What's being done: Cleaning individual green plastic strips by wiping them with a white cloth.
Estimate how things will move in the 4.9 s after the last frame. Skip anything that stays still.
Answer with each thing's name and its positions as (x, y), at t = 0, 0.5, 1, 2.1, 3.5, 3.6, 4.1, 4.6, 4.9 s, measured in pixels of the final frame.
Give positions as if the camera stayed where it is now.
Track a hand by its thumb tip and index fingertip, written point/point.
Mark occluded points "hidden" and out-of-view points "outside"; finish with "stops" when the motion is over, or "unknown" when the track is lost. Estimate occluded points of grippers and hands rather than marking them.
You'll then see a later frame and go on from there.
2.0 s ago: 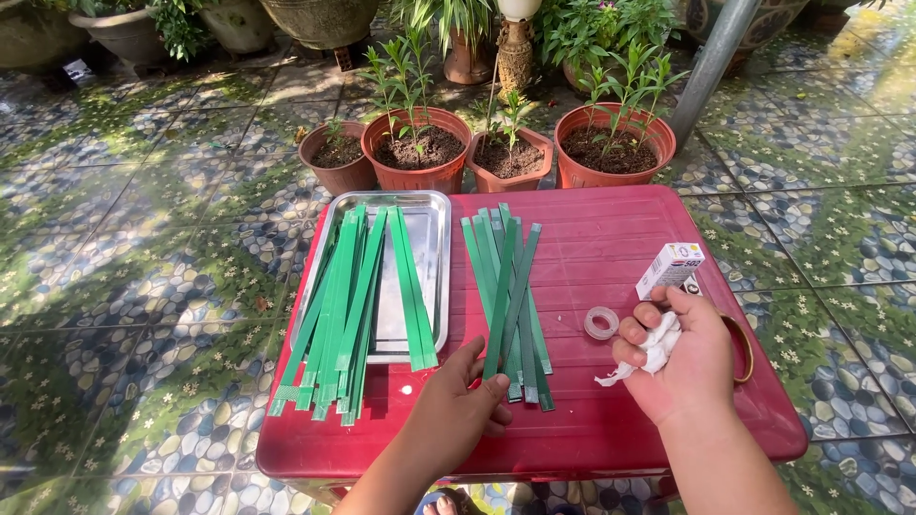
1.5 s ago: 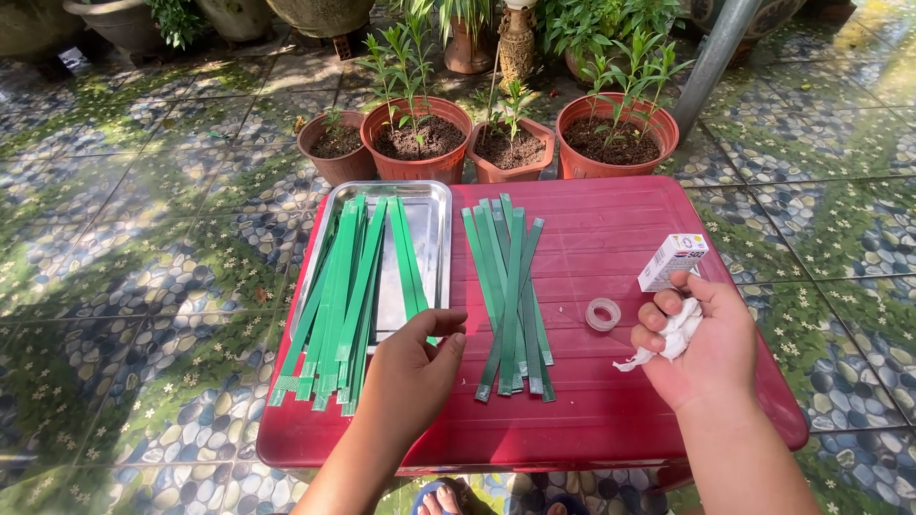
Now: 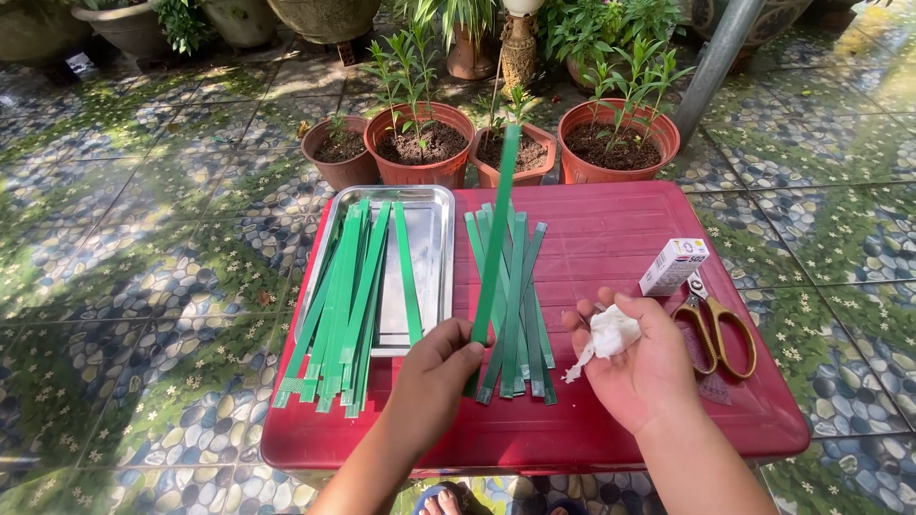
white cloth: (611, 333) (579, 331) (533, 340) (507, 344) (548, 367) (544, 355) (554, 358) (570, 352) (576, 389)
green plastic strip: (494, 257) (553, 244) (578, 247) (507, 235) (542, 263) (518, 254) (566, 278) (608, 295) (636, 320)
left hand: (478, 347)/(489, 353) (485, 369)/(501, 376) (515, 369)/(514, 355) (502, 351)/(489, 363) (547, 384)/(521, 405) (537, 372)/(531, 381) (546, 384)/(525, 403) (531, 385)/(551, 410) (537, 401)/(527, 433)
right hand: (615, 298)/(602, 296) (594, 329)/(590, 302) (539, 330)/(534, 328) (514, 355)/(507, 355) (560, 322)/(524, 306) (577, 319)/(518, 306) (562, 323)/(553, 307) (585, 315)/(558, 299) (592, 301)/(589, 339)

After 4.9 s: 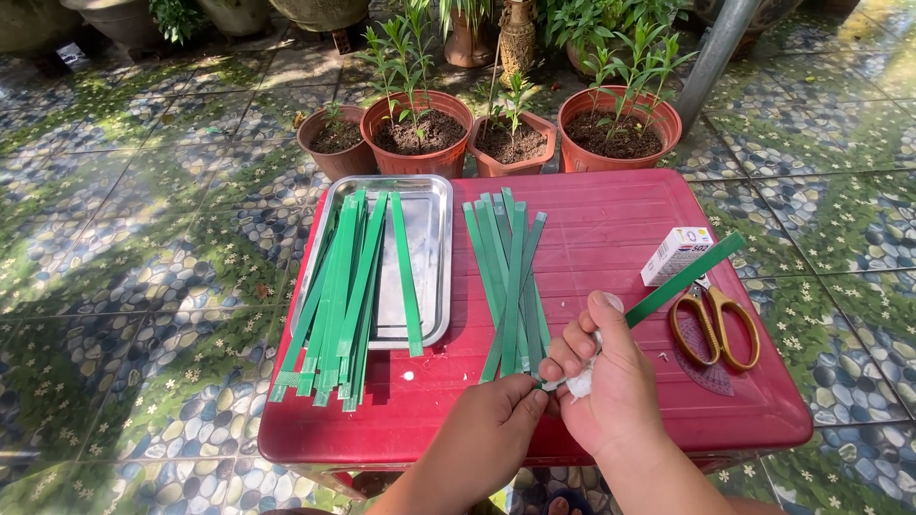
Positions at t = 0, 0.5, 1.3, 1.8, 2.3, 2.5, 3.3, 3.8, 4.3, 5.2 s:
white cloth: (578, 381) (685, 342) (587, 386) (628, 365) (668, 346) (649, 339) (689, 338) (591, 378) (561, 400) (661, 350)
green plastic strip: (640, 310) (612, 347) (640, 333) (634, 344) (611, 351) (619, 335) (624, 345) stops
left hand: (539, 394)/(529, 426) (495, 384)/(494, 423) (530, 394)/(533, 427) (528, 393)/(528, 428) (535, 401)/(535, 381) (521, 383)/(536, 359) (508, 373)/(517, 410) (524, 383)/(526, 422) (533, 388)/(533, 423) (520, 383)/(529, 413)
right hand: (595, 291)/(592, 330) (719, 262)/(727, 308) (601, 300)/(618, 349) (649, 286)/(664, 333) (697, 274)/(708, 318) (678, 274)/(679, 299) (721, 264)/(730, 312) (603, 293)/(624, 345) (570, 315)/(591, 370) (688, 275)/(696, 318)

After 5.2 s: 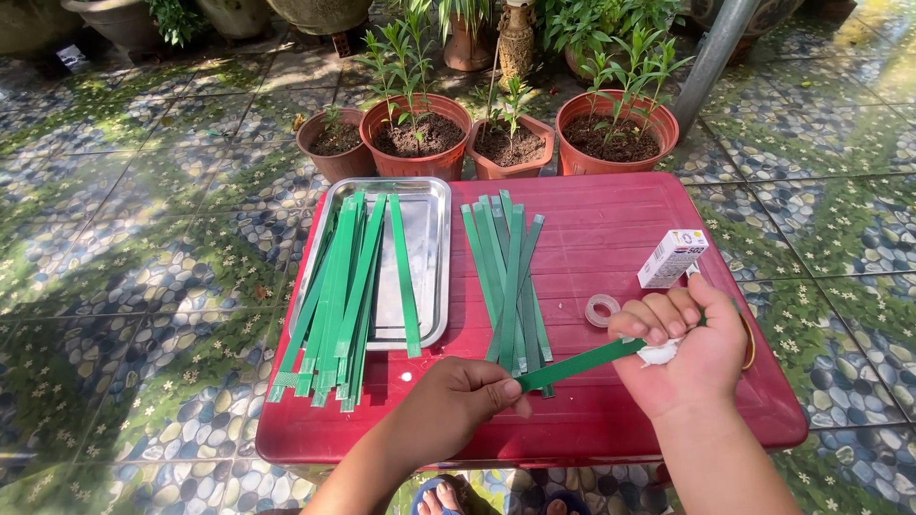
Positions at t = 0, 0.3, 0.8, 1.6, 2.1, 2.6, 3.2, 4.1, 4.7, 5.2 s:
white cloth: (658, 352) (642, 322) (605, 338) (508, 425) (555, 416) (665, 348) (640, 360) (566, 396) (605, 325) (657, 350)
green plastic strip: (620, 349) (621, 318) (600, 302) (494, 407) (544, 394) (608, 353) (621, 347) (627, 339) (609, 297) (614, 352)
left hand: (519, 384)/(528, 414) (502, 364)/(499, 372) (449, 338)/(448, 334) (480, 338)/(480, 355) (474, 329)/(501, 335) (518, 388)/(510, 426) (526, 385)/(513, 426) (533, 385)/(523, 426) (509, 359)/(533, 374) (521, 387)/(523, 426)
right hand: (685, 278)/(693, 320) (737, 280)/(657, 276) (655, 282)/(602, 286) (493, 365)/(456, 396) (533, 324)/(557, 369) (684, 268)/(699, 319) (655, 280)/(674, 328) (576, 313)/(593, 364) (664, 275)/(613, 287) (685, 269)/(699, 323)

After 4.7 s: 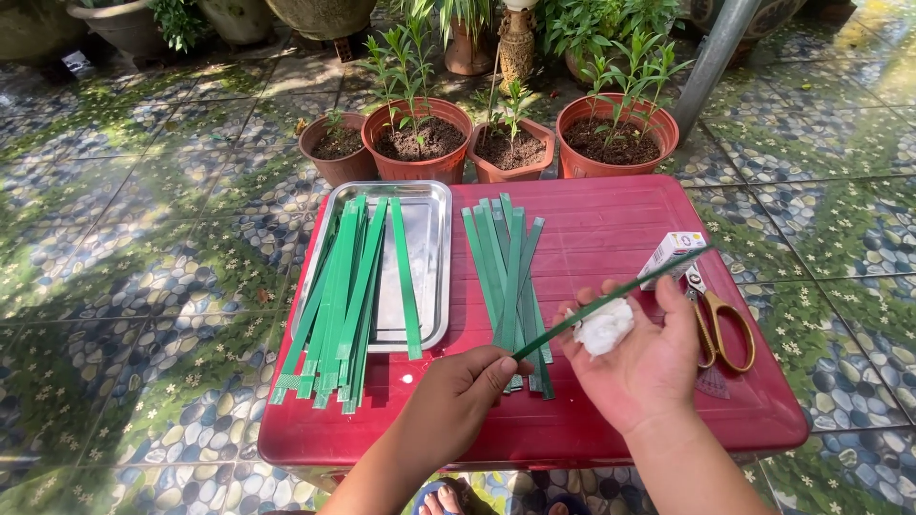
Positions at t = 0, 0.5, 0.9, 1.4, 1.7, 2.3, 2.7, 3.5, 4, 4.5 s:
white cloth: (604, 326) (657, 351) (567, 387) (556, 400) (660, 348) (656, 331) (642, 316) (625, 327) (580, 333) (606, 369)
green plastic strip: (608, 298) (613, 352) (626, 334) (625, 340) (617, 354) (623, 342) (503, 276) (509, 284) stops
green plastic strip: (405, 279) (405, 279) (405, 279) (405, 279) (405, 279) (405, 279) (405, 279) (417, 263) (569, 269) (629, 340)
left hand: (509, 359)/(534, 375) (521, 388)/(523, 427) (526, 388)/(523, 427) (531, 387)/(530, 425) (528, 391)/(528, 427) (528, 387)/(532, 425) (488, 348)/(499, 317) (412, 333)/(401, 307) (494, 374)/(515, 366) (512, 399)/(532, 413)
right hand: (663, 276)/(612, 288) (684, 270)/(697, 324) (576, 305)/(596, 357) (565, 312)/(584, 371) (686, 273)/(698, 323) (691, 270)/(673, 295) (693, 277)/(646, 278) (652, 290)/(621, 285) (602, 289)/(583, 300) (627, 278)/(633, 334)

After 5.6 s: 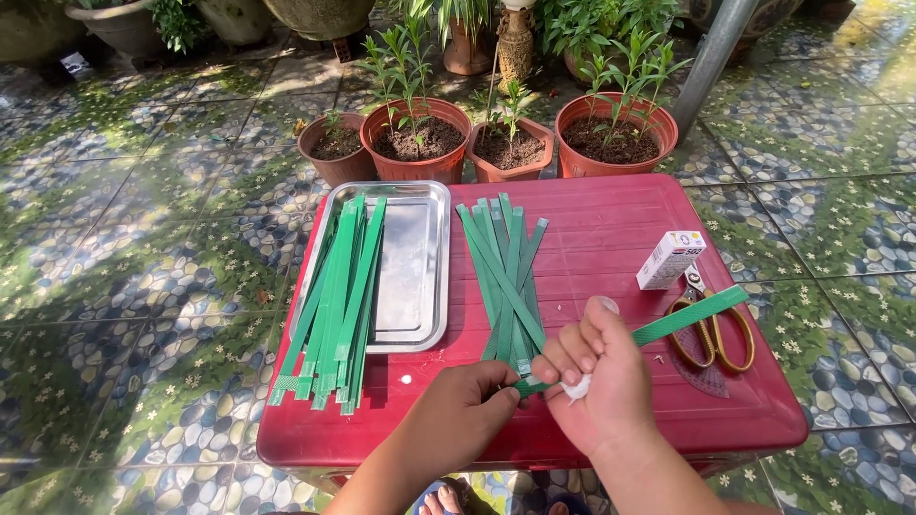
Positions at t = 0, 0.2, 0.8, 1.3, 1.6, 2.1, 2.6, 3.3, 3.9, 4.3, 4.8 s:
white cloth: (575, 386) (588, 375) (621, 361) (606, 365) (622, 356) (647, 349) (602, 364) (649, 353) (653, 348) (605, 338) (509, 429)
green plastic strip: (633, 339) (626, 337) (624, 341) (612, 344) (620, 338) (628, 340) (622, 339) (623, 343) (620, 339) (533, 315) (484, 390)
left hand: (512, 391)/(500, 416) (510, 385)/(502, 412) (509, 383)/(513, 408) (509, 391)/(509, 376) (503, 391)/(505, 361) (493, 374)/(502, 405) (501, 374)/(509, 407) (492, 369)/(501, 397) (490, 365)/(494, 390) (413, 297)/(421, 310) (397, 289)/(413, 316)
right hand: (590, 299)/(600, 355) (607, 288)/(619, 344) (640, 279)/(653, 332) (620, 281)/(631, 335) (636, 278)/(645, 329) (677, 266)/(682, 314) (640, 274)/(629, 327) (691, 262)/(685, 323) (696, 264)/(688, 318) (723, 279)/(616, 286) (497, 353)/(454, 394)

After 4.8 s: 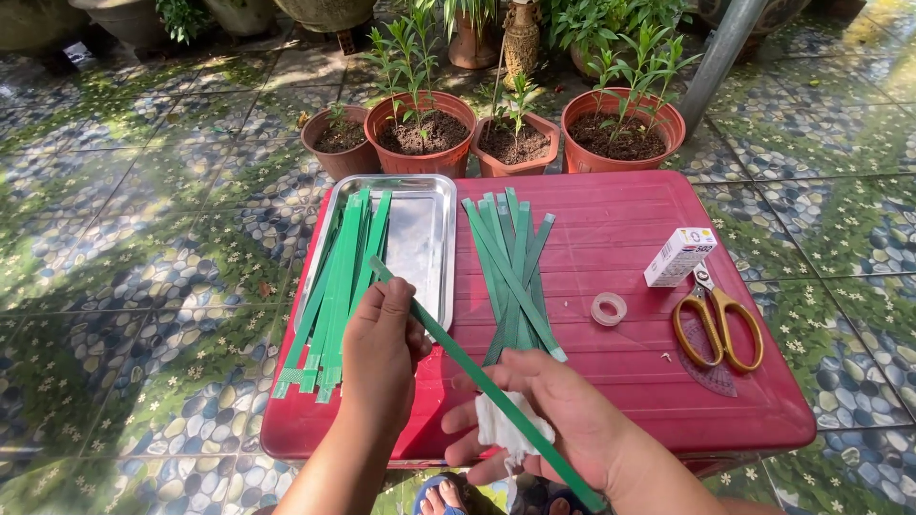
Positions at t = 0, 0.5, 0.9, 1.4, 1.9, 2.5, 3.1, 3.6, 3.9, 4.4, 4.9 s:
white cloth: (511, 426) (584, 396) (671, 350) (615, 370) (593, 387) (627, 370) (645, 309) (634, 317) (632, 318) (634, 319) (580, 338)
green plastic strip: (487, 386) (608, 335) (620, 359) (611, 358) (630, 341) (624, 360) (521, 279) (503, 280) stops
green plastic strip: (369, 263) (369, 263) (369, 263) (369, 263) (369, 263) (369, 263) (369, 263) (369, 263) (366, 271) (385, 269) (599, 300)
left hand: (399, 283)/(415, 310) (549, 396)/(536, 428) (498, 402)/(495, 432) (504, 413)/(486, 438) (517, 413)/(500, 437) (506, 422)/(496, 449) (479, 350)/(475, 379) (394, 332)/(362, 320) (360, 331)/(356, 311) (352, 318)/(355, 299) (501, 360)/(526, 360)
right hand: (499, 349)/(456, 390) (581, 301)/(598, 356) (701, 264)/(710, 316) (628, 282)/(644, 337) (602, 295)/(619, 351) (648, 278)/(661, 337) (723, 274)/(655, 264) (682, 284)/(639, 272) (680, 282)/(637, 273) (681, 284)/(636, 273) (613, 282)/(569, 286)

